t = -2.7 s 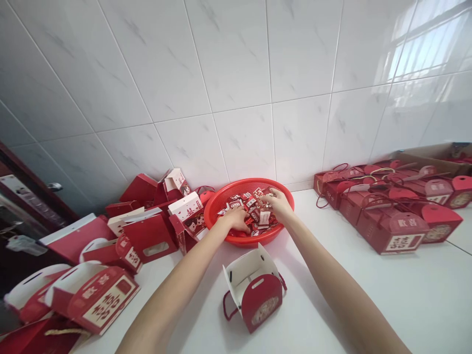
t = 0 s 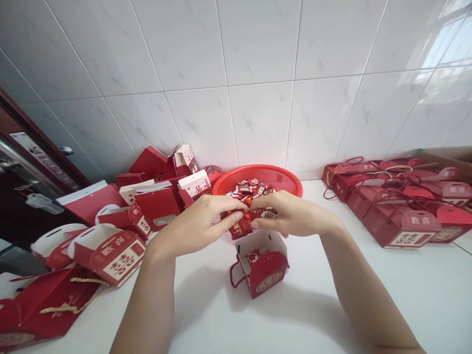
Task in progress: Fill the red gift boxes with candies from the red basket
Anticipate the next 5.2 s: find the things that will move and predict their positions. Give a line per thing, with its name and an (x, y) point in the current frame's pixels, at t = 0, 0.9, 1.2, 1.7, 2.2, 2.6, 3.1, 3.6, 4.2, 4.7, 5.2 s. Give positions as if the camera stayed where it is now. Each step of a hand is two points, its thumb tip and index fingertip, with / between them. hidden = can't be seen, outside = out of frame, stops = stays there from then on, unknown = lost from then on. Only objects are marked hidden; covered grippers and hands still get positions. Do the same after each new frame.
red gift box with round gold emblem: (262, 264) (255, 248) (256, 250) (258, 255) (260, 257) (270, 263) (277, 264) (280, 263) (281, 261) (275, 257) (276, 258)
handful of red-wrapped candies: (246, 220) (254, 225) hidden hidden hidden hidden hidden hidden hidden hidden hidden
left hand: (245, 214)/(248, 223) (244, 217)/(237, 228) (244, 218)/(240, 223) (256, 253)/(249, 236) (253, 258)/(253, 246) (270, 270)/(269, 243) (273, 244)/(272, 244) (267, 250)/(279, 236) (280, 247)/(270, 247) (269, 252)/(263, 239) (270, 252)/(264, 239)
right hand: (256, 224)/(267, 227) (260, 225)/(251, 228) (269, 216)/(257, 223) (269, 234)/(267, 230) (260, 256)/(254, 249) (270, 266)/(264, 255) (293, 246)/(277, 247) (290, 251)/(288, 245) (292, 251)/(288, 233) (292, 243)/(278, 240) (290, 235)/(285, 237)

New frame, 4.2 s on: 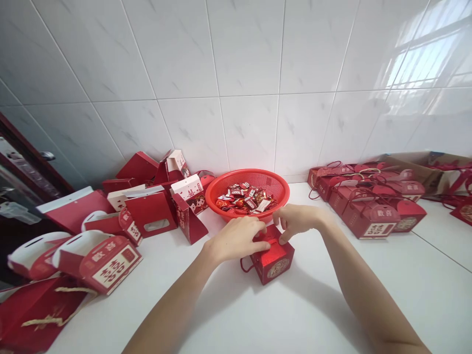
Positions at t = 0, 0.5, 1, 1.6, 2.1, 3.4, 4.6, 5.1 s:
red gift box with round gold emblem: (271, 257) (267, 254) (267, 254) (269, 253) (265, 241) (279, 240) (398, 225) (446, 249)
left hand: (270, 241)/(261, 243) (261, 247)/(255, 237) (261, 248)/(256, 236) (252, 240)/(260, 231) (254, 206)/(257, 197) (277, 230)/(270, 228) (258, 206)/(258, 207) (257, 207)/(258, 208)
right hand: (281, 246)/(277, 230) (281, 239)/(269, 238) (280, 233)/(275, 235) (279, 212)/(286, 215) (272, 200)/(280, 205) (274, 210)/(282, 212) (454, 190)/(463, 183) (469, 210)/outside

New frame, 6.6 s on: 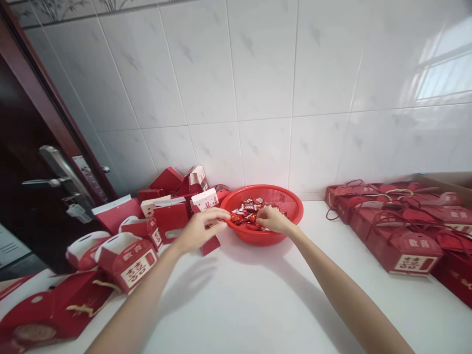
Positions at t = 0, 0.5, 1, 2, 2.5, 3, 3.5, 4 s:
red gift box with cream double-happiness label: (128, 263) (127, 267) (170, 268) (263, 270) stops
left hand: (226, 223)/(230, 220) (117, 244)/(121, 245) unknown
right hand: (259, 221)/(261, 225) (256, 227)/(260, 230) (258, 225)/(262, 229) (265, 198)/(264, 205) (265, 200)/(265, 204) (265, 203)/(266, 204) (265, 203)/(266, 202) (267, 200)/(269, 198)

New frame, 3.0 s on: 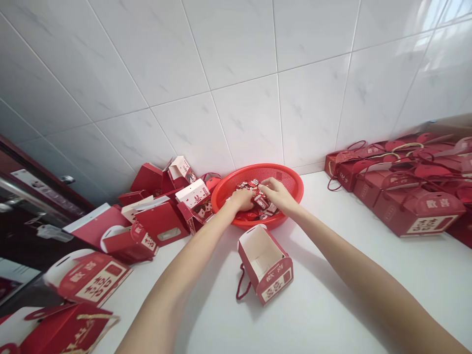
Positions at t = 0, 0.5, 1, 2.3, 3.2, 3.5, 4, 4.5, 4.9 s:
handful of red candy packets with cartoon print: hidden (255, 190) (252, 181) (258, 191) (275, 183) (274, 184) (280, 174) stops
left hand: (251, 205)/(257, 199) (245, 184)/(249, 180) (240, 179)/(242, 183) (250, 183)/(258, 177) (268, 218)/(269, 205) (267, 221)/(272, 201) (270, 210)/(278, 207) unknown
right hand: (258, 187)/(260, 187) (259, 187)/(260, 185) (260, 184)/(263, 181) (260, 185)/(264, 179) (278, 174)/(282, 175) (276, 175)/(281, 175) (279, 167)/(283, 168) stops

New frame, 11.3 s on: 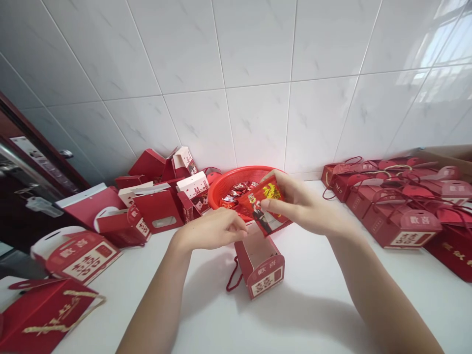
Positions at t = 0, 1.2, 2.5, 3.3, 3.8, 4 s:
handful of red candy packets with cartoon print: (266, 204) (268, 231) (264, 257) hidden hidden hidden
left hand: (248, 237)/(238, 244) (239, 246)/(255, 223) unknown
right hand: (262, 201)/(268, 199) (271, 225)/(270, 225) (270, 275)/(269, 256) (279, 295)/(271, 254) (270, 271)/(279, 243) unknown

